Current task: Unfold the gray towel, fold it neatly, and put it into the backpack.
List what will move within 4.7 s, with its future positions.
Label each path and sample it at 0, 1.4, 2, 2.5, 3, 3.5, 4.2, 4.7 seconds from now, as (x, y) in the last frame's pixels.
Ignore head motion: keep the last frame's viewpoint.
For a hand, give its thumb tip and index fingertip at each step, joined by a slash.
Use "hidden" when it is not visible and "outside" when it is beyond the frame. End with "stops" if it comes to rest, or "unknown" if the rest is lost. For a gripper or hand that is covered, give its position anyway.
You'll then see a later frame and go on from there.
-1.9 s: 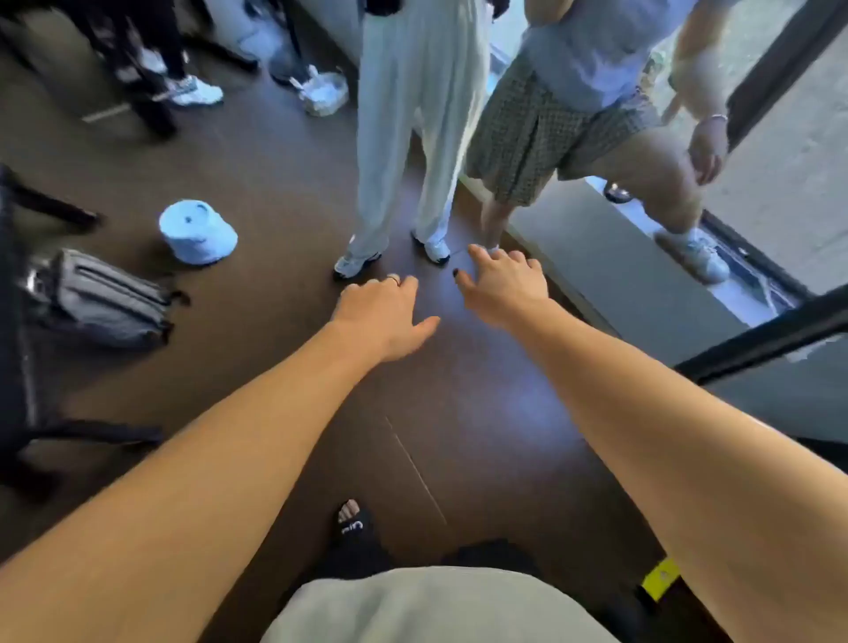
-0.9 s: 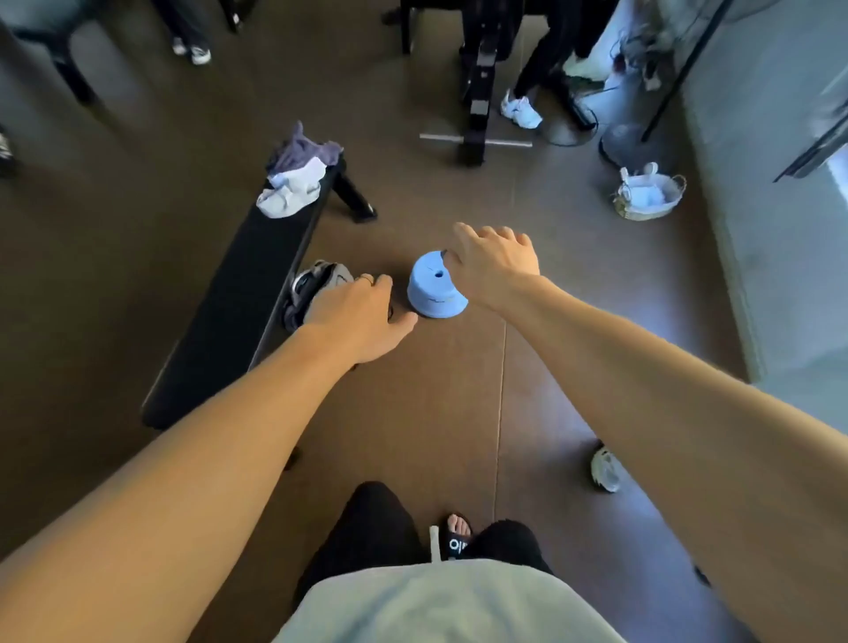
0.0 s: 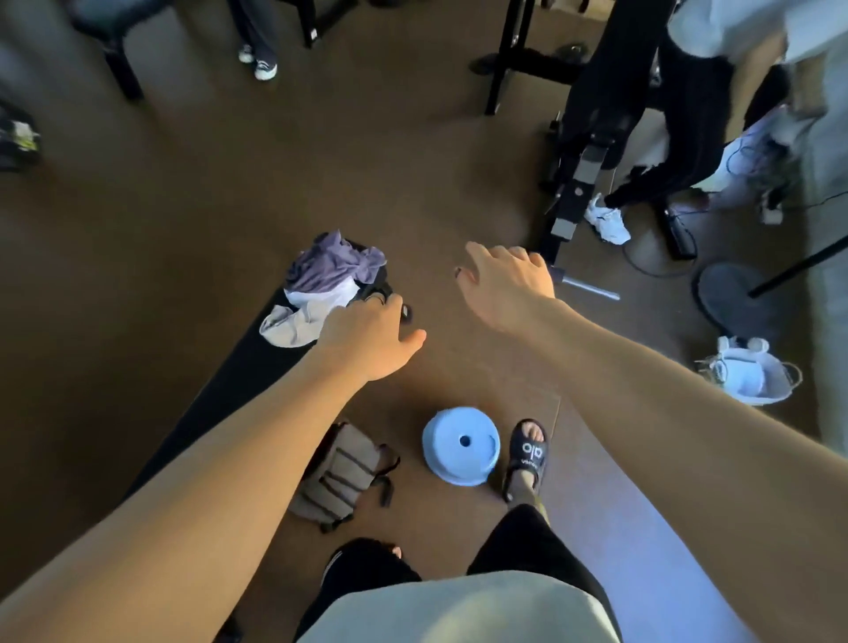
gray towel: (288, 326) (288, 326) (288, 326) (288, 326) (303, 327) (297, 326) (290, 346) (300, 349)
left hand: (420, 326)/(391, 306) (321, 242)/(301, 237) (320, 272)/(307, 274) (318, 276)/(305, 270) (299, 325)/(294, 327) (263, 326)/(268, 334) (247, 348)/(257, 352) (278, 342)/(259, 338)
right hand: (462, 264)/(471, 250) (318, 215)/(313, 211) (305, 258)/(312, 260) (305, 260)/(313, 259) (306, 320)/(297, 315) (291, 306)/(292, 308) (271, 333)/(254, 317) (279, 333)/(275, 339)

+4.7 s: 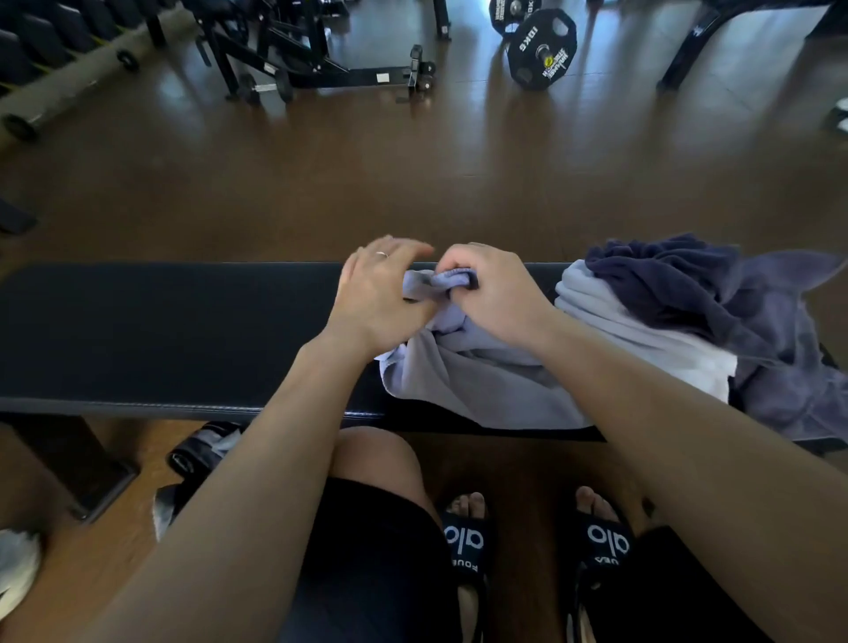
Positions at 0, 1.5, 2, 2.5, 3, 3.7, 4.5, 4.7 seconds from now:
gray towel: (461, 358) (369, 351) (358, 365) (342, 374) (320, 377) (368, 361) (379, 354) (370, 352)
left hand: (435, 292)/(429, 260) (273, 338)/(265, 321) (189, 361)/(159, 360) (167, 329)/(167, 336) (203, 325)/(198, 309) (389, 288)/(385, 259) (379, 292)/(363, 262) (345, 283)/(332, 254)
right hand: (462, 289)/(444, 288) (395, 323)/(376, 303) (271, 316)/(266, 314) (273, 305)/(261, 289) (221, 253)/(204, 258) (449, 296)/(450, 280) (455, 292)/(454, 273) (472, 273)/(461, 242)

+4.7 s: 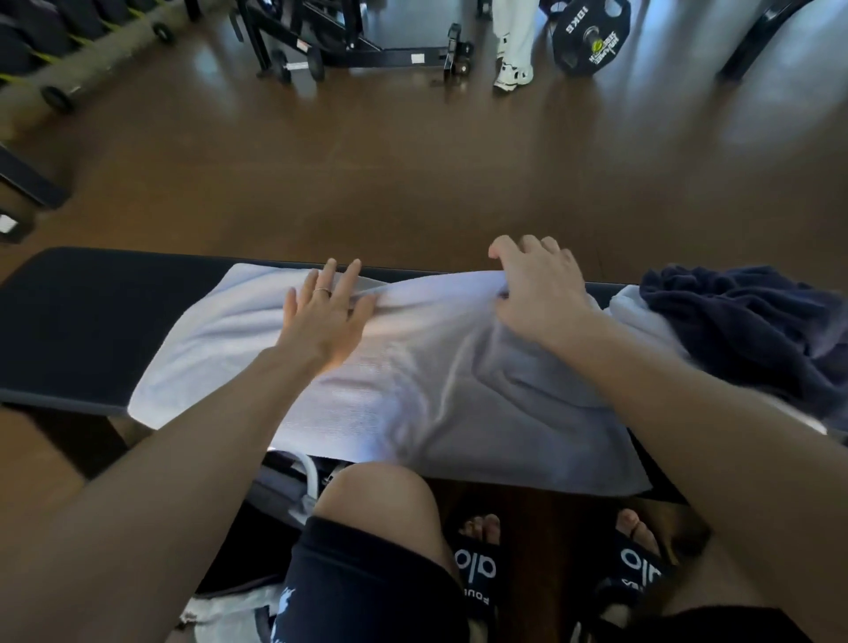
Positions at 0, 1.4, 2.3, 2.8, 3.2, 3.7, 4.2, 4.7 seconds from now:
gray towel: (391, 371) (300, 356) (313, 361) (318, 358) (318, 358) (325, 360) (328, 360) (317, 355)
left hand: (368, 294)/(355, 261) (521, 387)/(497, 339) (521, 450)/(527, 349) (537, 480)/(554, 357) (496, 353)/(477, 313) (365, 284)/(350, 254) (365, 278)/(353, 263) (515, 472)/(517, 372)
right hand: (509, 294)/(498, 258) (507, 295)/(498, 292) (517, 299)/(512, 288) (493, 288)/(492, 264) (474, 272)/(477, 238) (416, 322)/(423, 282) (454, 296)/(459, 270) (504, 272)/(510, 269)

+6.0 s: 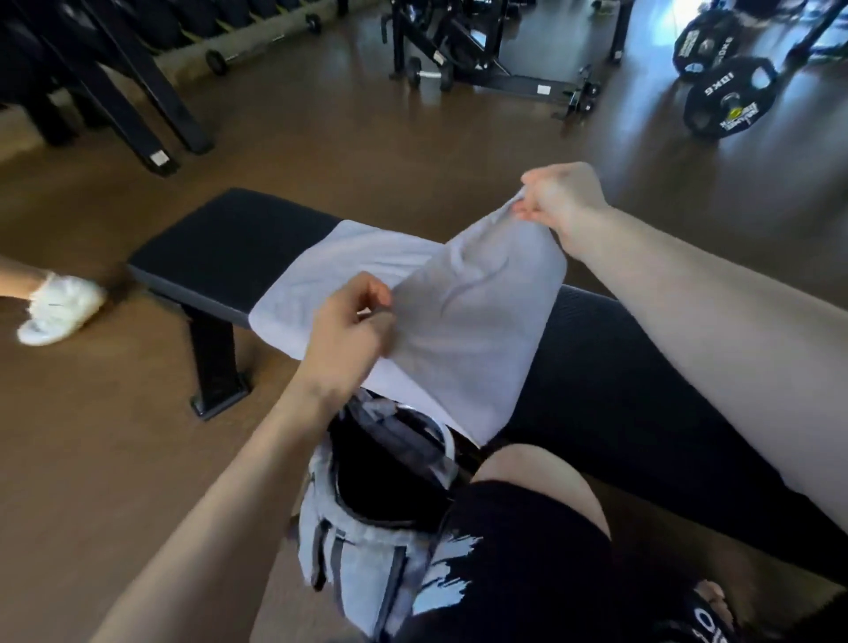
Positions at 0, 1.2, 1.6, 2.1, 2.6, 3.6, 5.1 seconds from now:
gray towel: (431, 318) (379, 305) (389, 301) (487, 344) (493, 359) (482, 357) (570, 300)
left hand: (381, 330)/(389, 318) (441, 345)/(401, 335) (451, 388)/(456, 380) (569, 445)/(561, 445) (389, 343)/(370, 343) (354, 345)/(352, 355) (433, 187)/(435, 184)
right hand: (527, 198)/(519, 188) (472, 248)/(477, 255) (518, 265)/(503, 270) (625, 307)/(622, 312) (490, 259)/(484, 258) (467, 240)/(452, 237) (782, 196)/(765, 189)

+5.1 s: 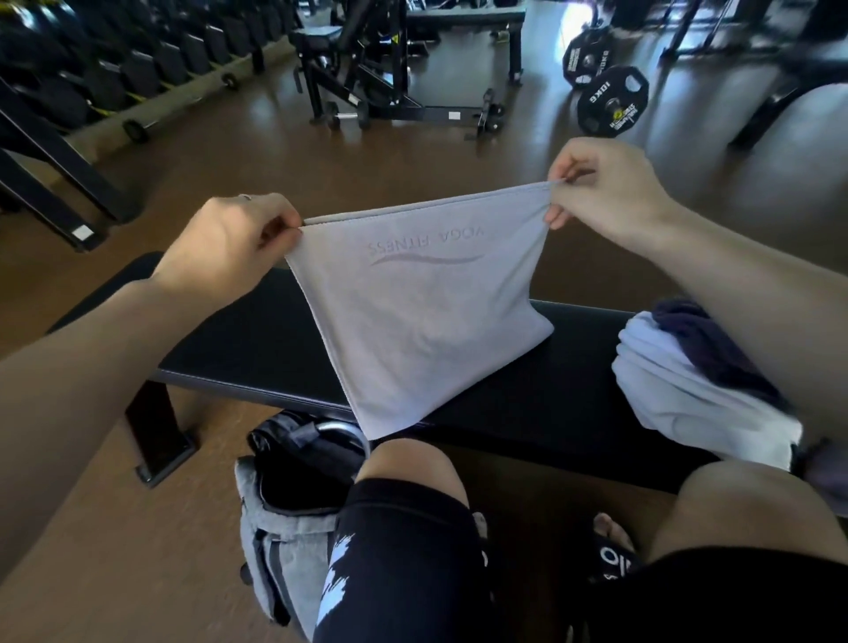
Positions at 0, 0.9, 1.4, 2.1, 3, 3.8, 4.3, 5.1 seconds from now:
gray towel: (417, 305) (425, 278) (437, 260) (444, 318) (448, 351) (443, 351) (446, 347) (456, 348)
left hand: (292, 231)/(294, 228) (275, 200)/(295, 187) (290, 175)/(311, 169) (317, 339)/(340, 333) (441, 346)/(444, 317) (454, 372)/(450, 326) (545, 448)/(533, 404) (534, 423)/(533, 417)
right hand: (566, 196)/(553, 192) (559, 187)/(565, 190) (573, 168)/(576, 172) (546, 358)/(551, 363) (477, 345)/(480, 333) (498, 282)/(514, 280) (532, 286)/(538, 294) (559, 286)/(544, 282)

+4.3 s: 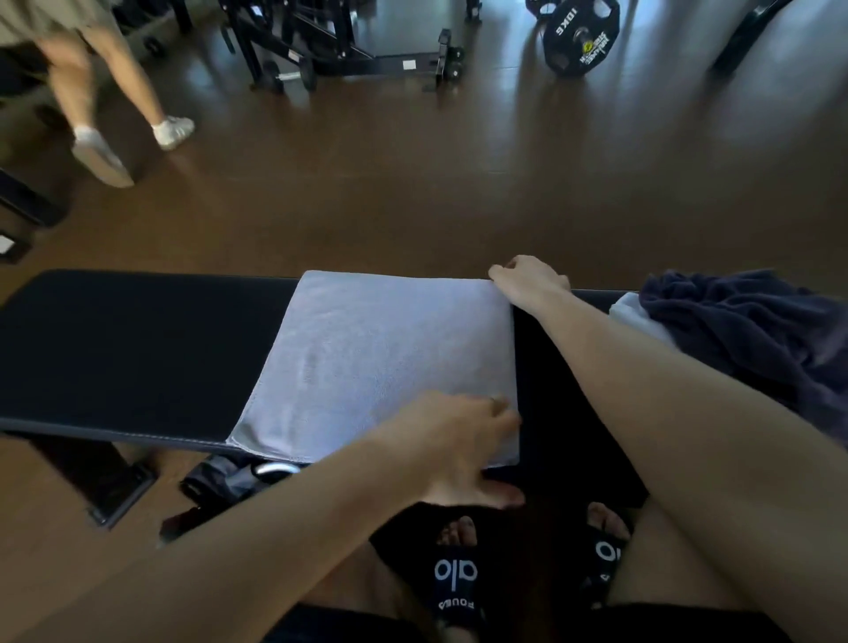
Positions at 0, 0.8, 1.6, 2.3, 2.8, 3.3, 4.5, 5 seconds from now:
gray towel: (391, 367) (402, 369) (357, 365) (348, 379) stops
left hand: (518, 485)/(502, 426) (503, 454)/(502, 444) (277, 410)/(287, 431) (246, 435)/(229, 460) (235, 433)/(221, 457) (238, 434)/(232, 459) (231, 437)/(224, 460) (235, 431)/(217, 457)
right hand: (497, 270)/(505, 276) (527, 268)/(510, 264) (416, 243)/(414, 221) (365, 257)/(354, 265) (361, 255)/(358, 255) (355, 263)/(351, 257) (351, 271)/(335, 246) (336, 259)/(331, 240)

